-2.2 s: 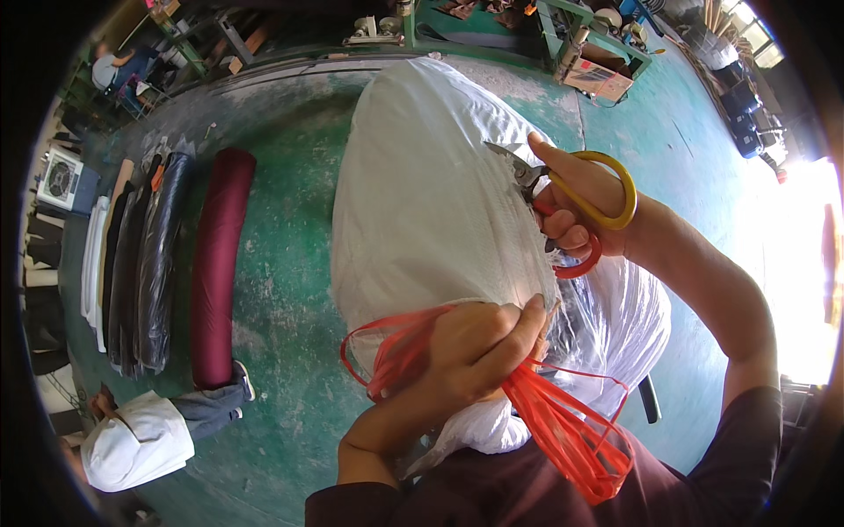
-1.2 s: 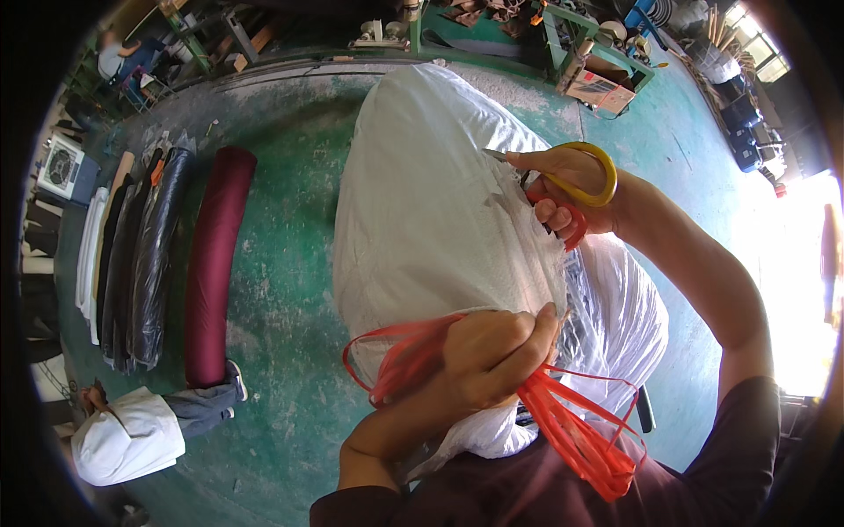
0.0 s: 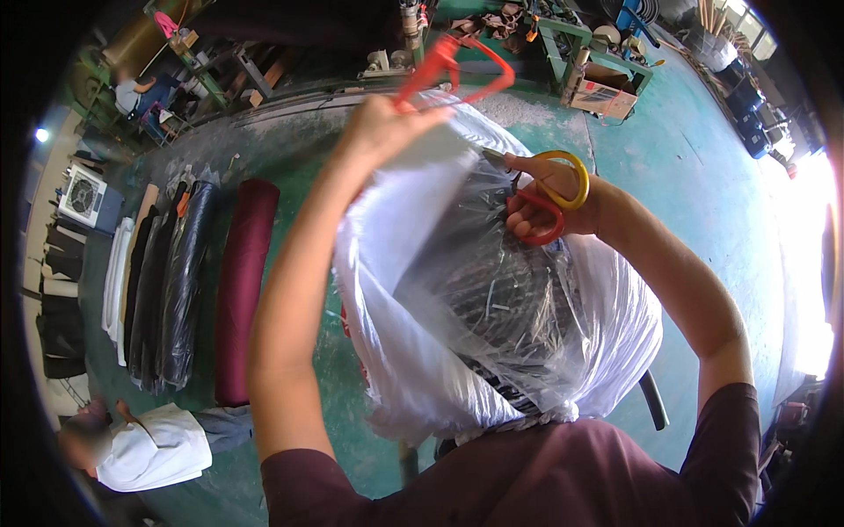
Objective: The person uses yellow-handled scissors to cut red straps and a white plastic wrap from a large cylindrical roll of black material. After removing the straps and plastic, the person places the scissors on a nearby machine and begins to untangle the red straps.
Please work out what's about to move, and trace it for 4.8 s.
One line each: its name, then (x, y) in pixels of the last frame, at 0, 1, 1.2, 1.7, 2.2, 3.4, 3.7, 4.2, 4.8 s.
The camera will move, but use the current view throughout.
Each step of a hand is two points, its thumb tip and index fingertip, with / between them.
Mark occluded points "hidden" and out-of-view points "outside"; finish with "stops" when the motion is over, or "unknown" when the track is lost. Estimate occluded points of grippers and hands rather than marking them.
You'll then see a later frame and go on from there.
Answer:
scissors with yellow and red handles: (522, 175) (512, 184) (507, 176) (490, 164) (480, 158) (446, 117) (471, 117) (625, 159) (670, 292)
bunch of red plastic straps: (419, 82) (410, 141) (416, 140) (422, 142) (415, 140) (402, 155) (366, 142) (307, 157) (533, 351)
white woven plastic wrap: (382, 263) (404, 283) (405, 281) (403, 287) (407, 286) (431, 264) (384, 250) (449, 393) (449, 393)
left hand: (445, 119)/(409, 137) (439, 156)/(433, 162) (441, 156)/(435, 162) (446, 156)/(439, 162) (440, 154)/(435, 160) (435, 153)/(430, 161) (405, 151)/(401, 158) (354, 147)/(396, 183) (527, 328)/(544, 299)
right hand: (509, 152)/(516, 208) (512, 137)/(508, 219) (503, 133)/(500, 208) (487, 123)/(480, 187) (471, 117)/(464, 166) (426, 92)/(420, 120) (468, 94)/(462, 120) (623, 129)/(617, 175) (703, 271)/(657, 327)

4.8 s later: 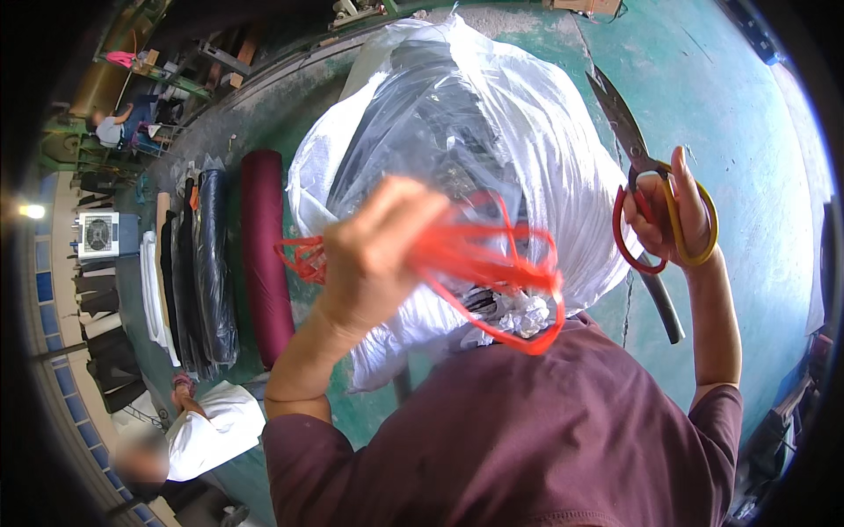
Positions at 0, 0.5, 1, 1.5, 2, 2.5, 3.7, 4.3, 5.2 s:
scissors with yellow and red handles: (645, 171) (601, 266) (515, 269) (626, 170) (592, 207) (598, 240) (575, 290) (621, 272) (527, 114)
bunch of red plastic straps: (442, 250) (157, 181) outside (386, 177) (345, 302) (298, 319) (292, 307) (344, 94) (335, 56)
white woven plastic wrap: (554, 171) (554, 171) (554, 171) (425, 318) (502, 324) (524, 317) (559, 321) (293, 107) (293, 107)
clear plastic wrap: (435, 145) (383, 157) (403, 80) (463, 100) (440, 129) (451, 124) (451, 124) (454, 87) (425, 69)
left hand: (435, 225)/(437, 189) (256, 93)/(243, 109) (384, 10)/(364, 4) (368, 175)/(373, 157) (359, 304)/(349, 288) (336, 307)/(340, 310) (331, 309)/(334, 294) (368, 111)/(360, 106) (368, 76)/(368, 68)
right hand: (685, 143)/(636, 217) (690, 259)/(568, 319) (529, 273)/(524, 304) (619, 157)/(623, 189) (583, 200)/(588, 208) (586, 242)/(588, 243) (556, 261)/(553, 256) (601, 284)/(598, 284) (567, 76)/(511, 167)

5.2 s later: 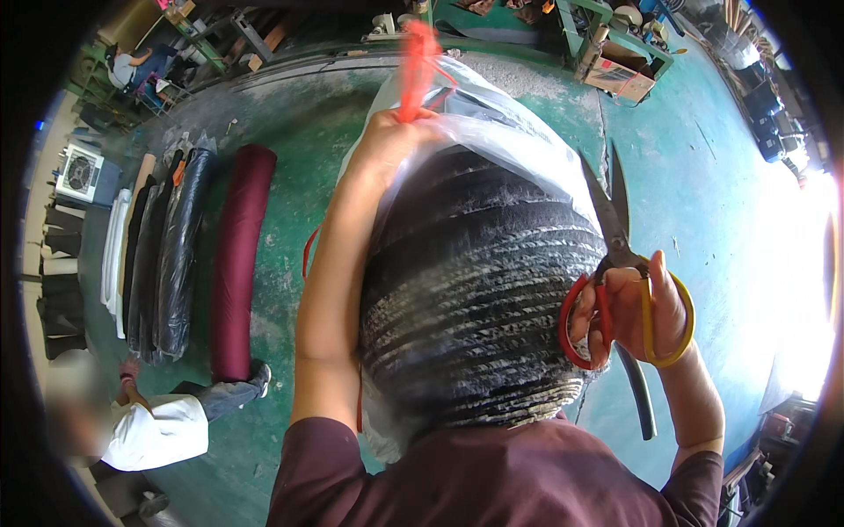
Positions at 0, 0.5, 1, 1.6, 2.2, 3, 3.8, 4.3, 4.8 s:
scissors with yellow and red handles: (620, 263) (519, 230) (510, 205) (512, 199) (521, 199) (508, 197) (521, 219) (493, 215) (473, 201)
bunch of red plastic straps: (411, 95) (396, 93) (406, 97) (410, 98) (405, 92) (420, 124) (355, 157) (354, 157) (361, 174)
clear plastic wrap: (488, 138) (472, 118) (471, 123) (478, 128) (485, 131) (484, 146) (453, 154) (446, 136) (455, 154)
left hand: (442, 134)/(441, 124) (430, 116)/(428, 112) (439, 121)/(429, 119) (431, 119)/(431, 123) (439, 120)/(440, 123) (455, 155)/(456, 161) (428, 196)/(416, 150) (413, 172)/(399, 141) (420, 181)/(414, 170)
right hand: (667, 243)/(587, 306) (561, 171)/(498, 305) (548, 139)/(497, 285) (537, 127)/(507, 275) (545, 130)/(521, 278) (524, 125)/(507, 269) (551, 153)/(538, 276) (500, 152)/(503, 284) (474, 131)/(476, 247)

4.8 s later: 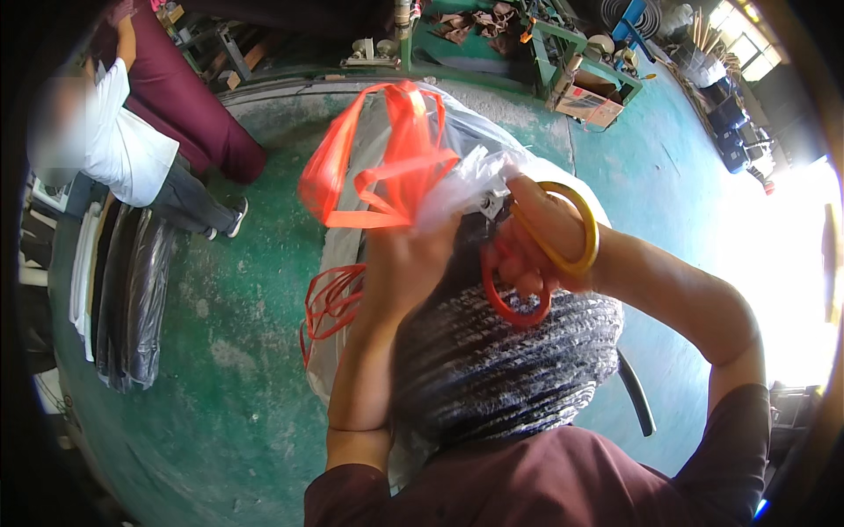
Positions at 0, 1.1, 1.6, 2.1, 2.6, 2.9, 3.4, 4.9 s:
scissors with yellow and red handles: (508, 221) (456, 128) (477, 122) (593, 247) (617, 317) (586, 318) (542, 318) (559, 353)
bunch of red plastic straps: (398, 191) (300, 219) (217, 241) (299, 354) (308, 315) hidden hidden (610, 312)
white woven plastic wrap: (343, 250) (343, 250) (343, 250) (436, 108) (577, 170) (551, 172) (575, 201) (646, 224)
clear plastic wrap: (468, 178) (394, 177) (350, 203) (588, 201) (616, 254) (598, 241) (588, 213) (594, 243)
left hand: (460, 200)/(453, 190) (399, 191)/(394, 187) (297, 193)/(282, 192) (333, 297)/(328, 301) (327, 327)/(325, 328) (359, 356)/(355, 361) (290, 277)/(283, 286) (601, 285)/(609, 278)
right hand: (509, 156)/(510, 264) (451, 94)/(441, 136) (475, 101)/(465, 127) (582, 239)/(583, 252) (608, 311)/(609, 330) (559, 310)/(548, 310) (538, 318)/(533, 323) (551, 358)/(558, 362)

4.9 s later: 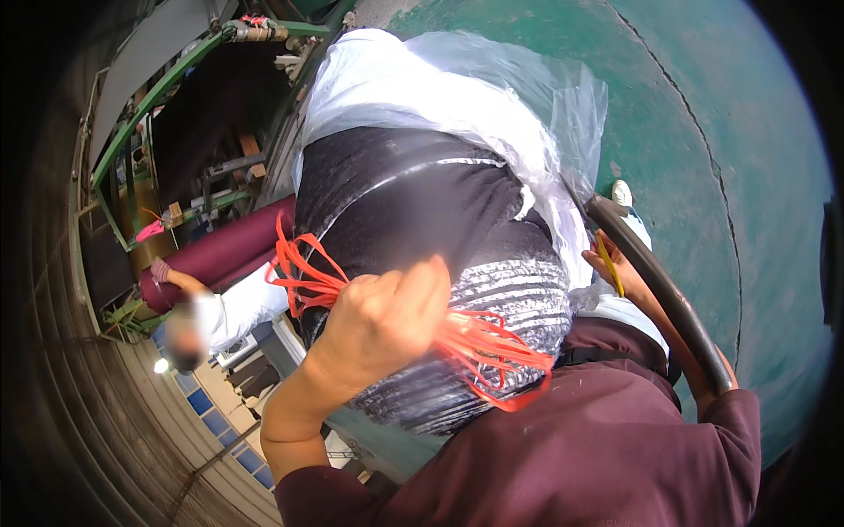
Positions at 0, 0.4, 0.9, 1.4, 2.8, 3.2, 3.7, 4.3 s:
scissors with yellow and red handles: (597, 242) (594, 240) (600, 251) (596, 253) (627, 268) (491, 228) (464, 193) (596, 298)
bunch of red plastic straps: (442, 329) (354, 149) (370, 141) (383, 133) (336, 158) (302, 186) (329, 172) (340, 155)
white woven plastic wrap: (435, 99) (336, 85) stops
left hand: (420, 291)/(437, 263) (363, 172)/(368, 167) (379, 164)/(375, 154) (386, 168)/(381, 150) (347, 193)/(349, 164) (324, 206)/(315, 201) (337, 186)/(336, 182) (364, 170)/(341, 163)
right hand: (587, 256)/(602, 255) (584, 257)/(594, 249) (589, 266)/(600, 261) (590, 270)/(603, 268) (611, 285)/(615, 292) (481, 261)/(512, 264) (456, 220)/(475, 217) (581, 305)/(588, 308)

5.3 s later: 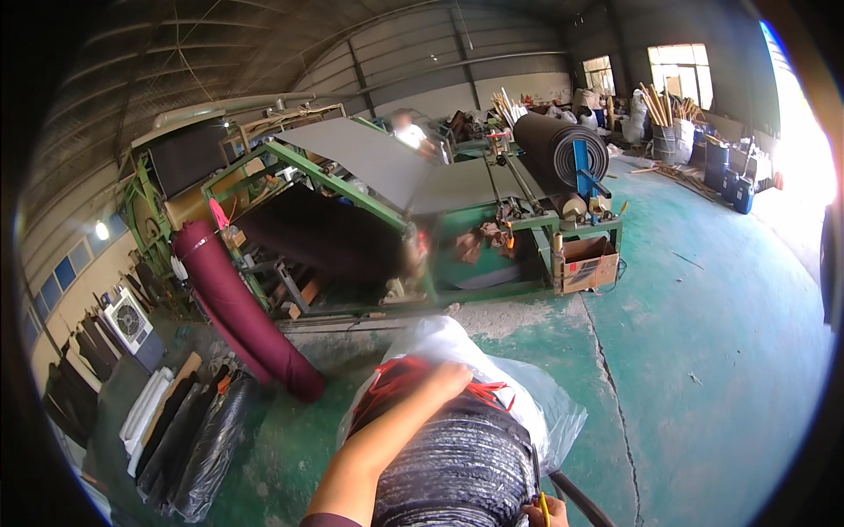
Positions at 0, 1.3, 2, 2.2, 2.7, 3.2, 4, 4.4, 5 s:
scissors with yellow and red handles: (542, 501) (549, 494) (553, 494) (553, 493) (553, 493) (560, 485) (506, 397) (481, 394) (495, 406)
bunch of red plastic straps: (429, 378) (418, 380) (417, 378) (419, 377) (417, 376) (422, 371) (447, 367) (450, 364) (449, 373)
left hand: (462, 379)/(458, 382) (455, 374)/(455, 376) (451, 371)/(451, 370) (444, 377)/(447, 376) (449, 368)/(450, 366) (444, 375)/(443, 374) (444, 380)/(439, 378) (441, 384)/(438, 381) (451, 391)/(452, 387)
right hand: (527, 506)/(525, 506) (533, 503)/(539, 508) (537, 504)/(542, 510) (538, 504)/(542, 510) (538, 503)/(544, 509) (546, 497)/(551, 503) (500, 402)/(508, 396) (478, 402)/(485, 391) (486, 412)/(486, 402)

